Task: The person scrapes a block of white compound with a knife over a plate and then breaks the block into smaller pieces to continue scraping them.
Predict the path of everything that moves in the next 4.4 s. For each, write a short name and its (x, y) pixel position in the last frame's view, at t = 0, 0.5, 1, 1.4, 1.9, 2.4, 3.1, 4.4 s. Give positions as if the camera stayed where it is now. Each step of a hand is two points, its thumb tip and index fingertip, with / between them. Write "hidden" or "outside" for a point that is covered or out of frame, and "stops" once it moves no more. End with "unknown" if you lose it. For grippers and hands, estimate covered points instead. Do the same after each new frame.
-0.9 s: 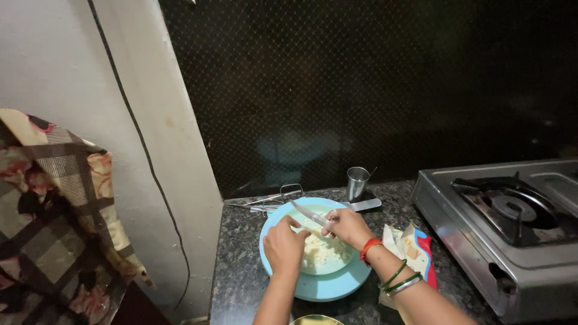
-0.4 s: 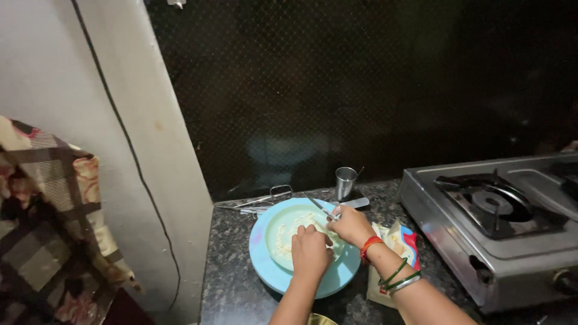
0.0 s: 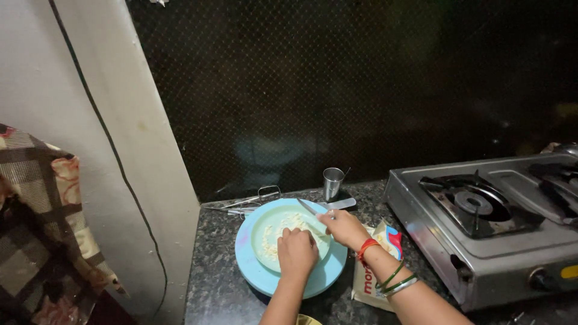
knife with teal handle: (322, 218) (325, 214) (318, 227) (320, 217) (324, 214) (352, 212) (416, 199) (468, 218)
left hand: (311, 244)/(310, 244) (310, 232)/(303, 228) (310, 229)/(308, 230) (278, 218)/(300, 220) (301, 220)/(303, 217) (316, 204)/(329, 205) (391, 183)/(400, 185) (300, 226)/(291, 220)
right hand: (320, 217)/(326, 226) (314, 214)/(330, 227) (323, 227)/(329, 236) (323, 221)/(328, 226) (320, 219)/(327, 214) (357, 220)/(352, 203) (420, 204)/(424, 189) (334, 230)/(327, 224)

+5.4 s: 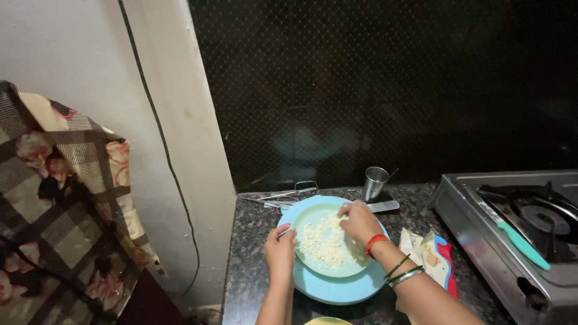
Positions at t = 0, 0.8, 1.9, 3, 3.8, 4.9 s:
pile of white compound shavings: (327, 243) (323, 245) (318, 252) (319, 247) stops
left hand: (292, 233)/(289, 226) (294, 230)/(291, 224) (289, 232)/(287, 227) (285, 230)/(284, 227) (291, 225)/(290, 221) (285, 217)/(287, 212)
right hand: (344, 224)/(340, 217) (346, 242)/(341, 222) (318, 242)/(313, 243) (329, 222)/(321, 215) (337, 213)/(333, 210) (342, 246)/(329, 233)

